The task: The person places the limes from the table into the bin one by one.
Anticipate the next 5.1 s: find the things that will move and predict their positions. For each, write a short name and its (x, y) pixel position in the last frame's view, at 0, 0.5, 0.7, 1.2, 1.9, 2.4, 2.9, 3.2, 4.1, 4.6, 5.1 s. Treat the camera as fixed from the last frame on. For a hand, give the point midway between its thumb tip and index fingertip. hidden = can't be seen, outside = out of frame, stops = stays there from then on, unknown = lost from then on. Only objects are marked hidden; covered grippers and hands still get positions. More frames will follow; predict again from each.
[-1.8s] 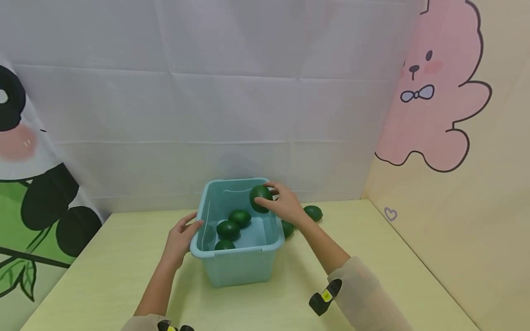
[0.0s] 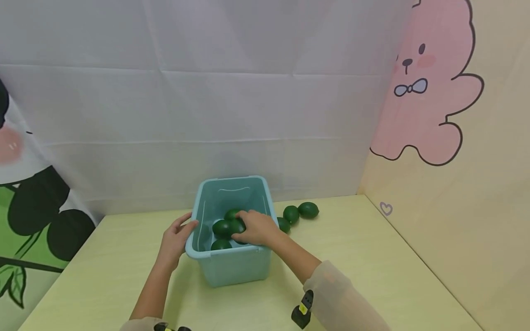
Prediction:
green lime: (238, 228) (239, 231) (241, 234) (252, 232) stops
right hand: (227, 226) (227, 228) (228, 229) (228, 223) (274, 194) (300, 200) (305, 206) (305, 208) (301, 208) stops

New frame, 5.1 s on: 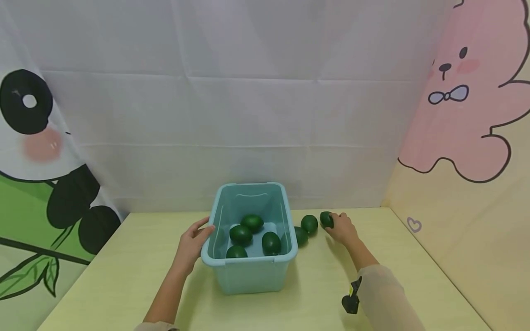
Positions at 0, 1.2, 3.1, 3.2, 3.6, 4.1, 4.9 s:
green lime: (327, 220) (326, 223) (346, 212) (345, 210) (340, 205) (332, 201) (321, 198)
right hand: (320, 221) (320, 223) (339, 210) (338, 209) (333, 203) (325, 199) (314, 197)

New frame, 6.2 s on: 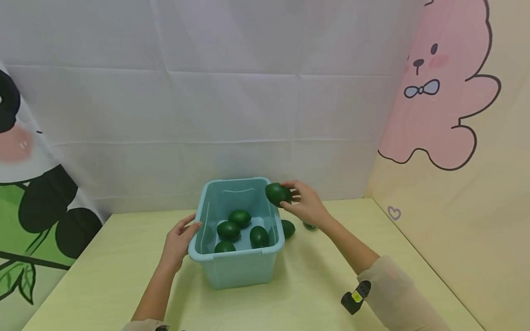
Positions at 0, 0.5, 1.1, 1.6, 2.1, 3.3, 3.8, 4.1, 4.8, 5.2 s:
green lime: (278, 194) (266, 200) (249, 207) (237, 211) (225, 228) (225, 245) stops
right hand: (274, 194) (261, 200) (243, 206) (232, 209) (221, 225) (228, 221) (237, 212) (243, 208) (259, 199) (273, 196)

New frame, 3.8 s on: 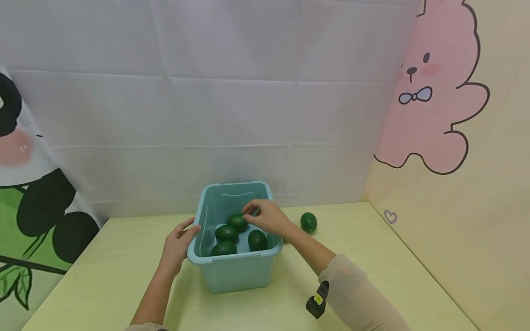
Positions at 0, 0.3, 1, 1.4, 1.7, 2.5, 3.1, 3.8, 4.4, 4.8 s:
right hand: (236, 215) (242, 212) (258, 203) (271, 200) (280, 201) (298, 206) (309, 218) (305, 218) stops

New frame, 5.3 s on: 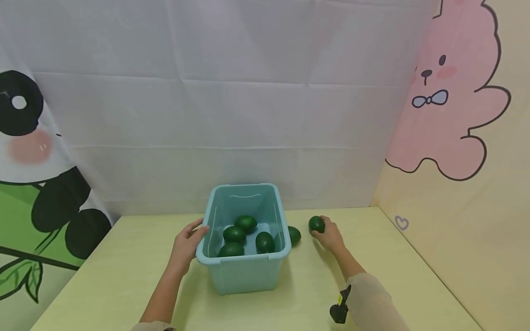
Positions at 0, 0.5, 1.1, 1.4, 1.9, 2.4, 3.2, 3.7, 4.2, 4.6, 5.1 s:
green lime: (316, 225) (315, 225) (318, 226) (320, 223) (320, 218) (321, 210) (318, 199) (314, 195) (306, 191) (297, 189) (292, 188)
right hand: (310, 223) (307, 224) (310, 224) (312, 221) (312, 216) (313, 207) (311, 198) (306, 193) (298, 189) (290, 188) (286, 187)

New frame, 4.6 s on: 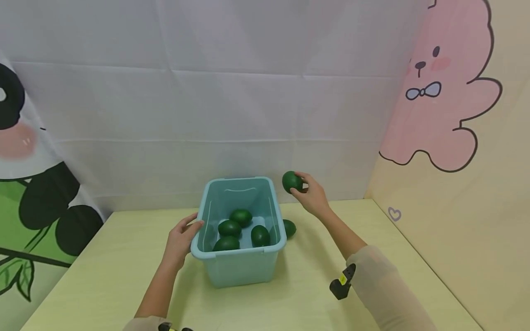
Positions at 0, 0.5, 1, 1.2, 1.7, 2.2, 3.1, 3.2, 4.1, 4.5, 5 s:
green lime: (292, 182) (287, 181) (283, 182) (282, 183) (274, 185) (262, 189) (249, 207) (244, 213) (250, 243) stops
right hand: (285, 181) (281, 181) (277, 182) (275, 183) (268, 184) (255, 188) (240, 204) (241, 203) (268, 191) (278, 200) (281, 213)

